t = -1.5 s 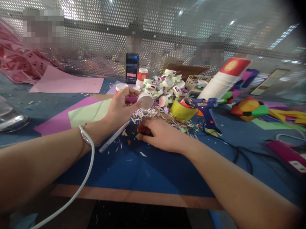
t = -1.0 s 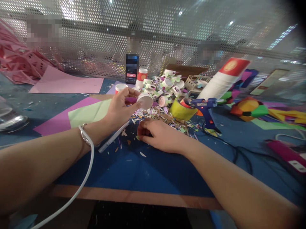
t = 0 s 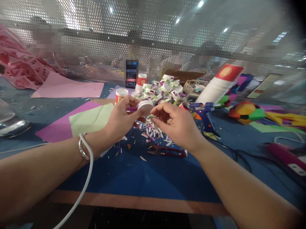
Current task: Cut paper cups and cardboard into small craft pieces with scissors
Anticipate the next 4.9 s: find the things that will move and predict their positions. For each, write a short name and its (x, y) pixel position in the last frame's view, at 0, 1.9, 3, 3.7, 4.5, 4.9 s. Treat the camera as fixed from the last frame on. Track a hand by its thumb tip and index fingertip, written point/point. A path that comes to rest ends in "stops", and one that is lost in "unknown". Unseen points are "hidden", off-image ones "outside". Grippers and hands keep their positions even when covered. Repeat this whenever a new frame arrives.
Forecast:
white cup base with purple paper strap: (145, 107) (136, 101) (134, 100) (136, 100) (138, 101) (142, 104)
small red-handled scissors: (167, 151) (160, 150) (165, 128) (161, 117) (157, 115) (155, 116)
small light green paper piece: (151, 118) (142, 110) (139, 109) (141, 110) (143, 110) (146, 114)
left hand: (145, 110)/(140, 106) (144, 112)/(135, 100) (141, 110)/(132, 99) (144, 110)/(135, 100) (146, 110)/(137, 100) (146, 114)/(139, 102)
right hand: (153, 119)/(152, 115) (159, 153)/(163, 147) (160, 115)/(165, 120) (157, 117)/(159, 117) (155, 112)/(159, 121) (152, 117)/(157, 122)

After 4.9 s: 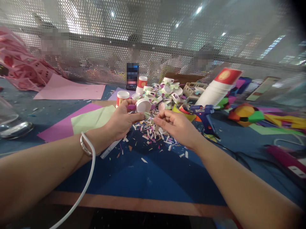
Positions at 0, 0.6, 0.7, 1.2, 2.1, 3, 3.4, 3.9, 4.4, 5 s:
white cup base with purple paper strap: (143, 106) (146, 107) (146, 107) (146, 107) (139, 103) (150, 110) (150, 112) (153, 120) stops
small red-handled scissors: (156, 118) (156, 118) (156, 118) (156, 118) (159, 130) (157, 143) stops
small light green paper piece: (147, 116) (149, 117) (149, 117) (148, 118) (144, 112) (152, 119) (155, 118) (161, 109) (153, 116) (151, 115)
left hand: (148, 116)/(141, 104) (150, 118)/(144, 107) (150, 118)/(144, 106) (150, 118)/(144, 106) (146, 112)/(139, 102) (153, 120)/(144, 106) (153, 121)/(145, 108) (152, 120)/(149, 116) (153, 122)/(148, 118) (152, 121)/(146, 117)
right hand: (153, 119)/(157, 124) (153, 122)/(158, 124) (152, 123)/(158, 124) (152, 123)/(159, 125) (151, 134)/(157, 133) (153, 120)/(154, 123) (156, 119)/(156, 121) (168, 111)/(164, 113) (161, 116)/(157, 118) (159, 119)/(154, 117)

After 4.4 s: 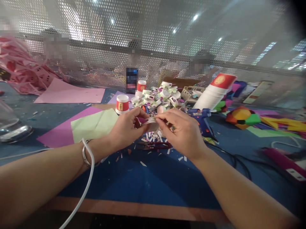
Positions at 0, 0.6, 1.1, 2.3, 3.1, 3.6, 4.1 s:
right hand: (160, 120)/(155, 121) (157, 122)/(152, 120) (158, 123)/(151, 116) (156, 119)/(160, 123) (156, 119)/(161, 122) (155, 120)/(159, 123) (154, 120)/(158, 124)

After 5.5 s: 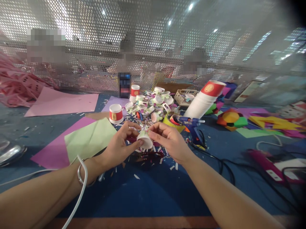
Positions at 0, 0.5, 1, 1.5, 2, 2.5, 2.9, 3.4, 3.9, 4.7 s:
white cup base with purple paper strap: (145, 141) (142, 137) (141, 136) (142, 137) (137, 128) (137, 130) (138, 131) (134, 130) stops
left hand: (144, 140)/(140, 130) (141, 134)/(135, 131) (140, 131)/(136, 129) (142, 135)/(137, 128) (139, 132)/(134, 125) (140, 134)/(135, 126) (136, 130)/(132, 126) stops
right hand: (148, 133)/(148, 133) (152, 127)/(150, 127) (151, 130)/(151, 130) (151, 130)/(150, 130) (152, 130)/(151, 133) (139, 143)/(139, 146) (143, 142)/(145, 147) (142, 140)/(146, 144) (143, 141)/(146, 143) (142, 139)/(145, 142)

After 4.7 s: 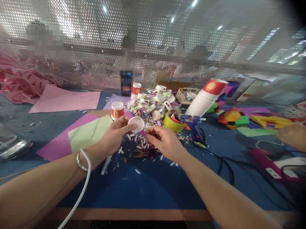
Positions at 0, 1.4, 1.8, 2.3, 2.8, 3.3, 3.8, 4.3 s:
white cup base with purple paper strap: (136, 125) (146, 149) (145, 165) (143, 161) stops
small red-handled scissors: (149, 152) (159, 145) (155, 147) stops
white pen: (107, 163) (107, 163) (107, 163) (107, 163) (107, 163) (106, 163) (139, 150) (165, 166)
left hand: (138, 125)/(134, 123) (151, 143)/(146, 144) (153, 159)/(149, 153) (141, 137)/(139, 137) (125, 121)/(127, 126) (122, 142)/(118, 141) (144, 139)/(133, 135) (144, 148)/(143, 146)
right hand: (144, 135)/(147, 138) (156, 145)/(161, 143) (187, 149)/(190, 152) (191, 154)/(191, 156) (193, 154)/(197, 159) (191, 153)/(197, 161) (164, 164)/(160, 154) (165, 163)/(160, 161)

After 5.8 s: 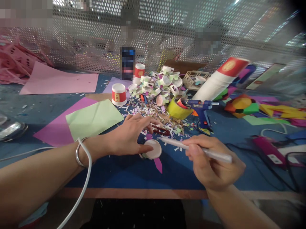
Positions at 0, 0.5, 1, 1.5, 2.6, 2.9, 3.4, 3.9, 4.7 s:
white cup base with purple paper strap: (153, 149) (154, 149) (154, 142) (150, 146) stops
white pen: (195, 149) (200, 146) (201, 146) (186, 146) (171, 147) (172, 148) (169, 141) (160, 131) (175, 140)
left hand: (152, 149)/(160, 128) (157, 163)/(159, 141) (156, 151)/(156, 135) (151, 154)/(154, 138) (153, 153)/(153, 138) (152, 154)/(153, 137) (152, 154)/(153, 136) stops
right hand: (191, 143)/(184, 144) (198, 140)/(190, 140) (196, 141)/(191, 140) (181, 142)/(177, 145) (167, 147)/(163, 146) (168, 149)/(164, 147) (166, 136)/(170, 146) (160, 123)/(159, 133) (171, 134)/(171, 143)

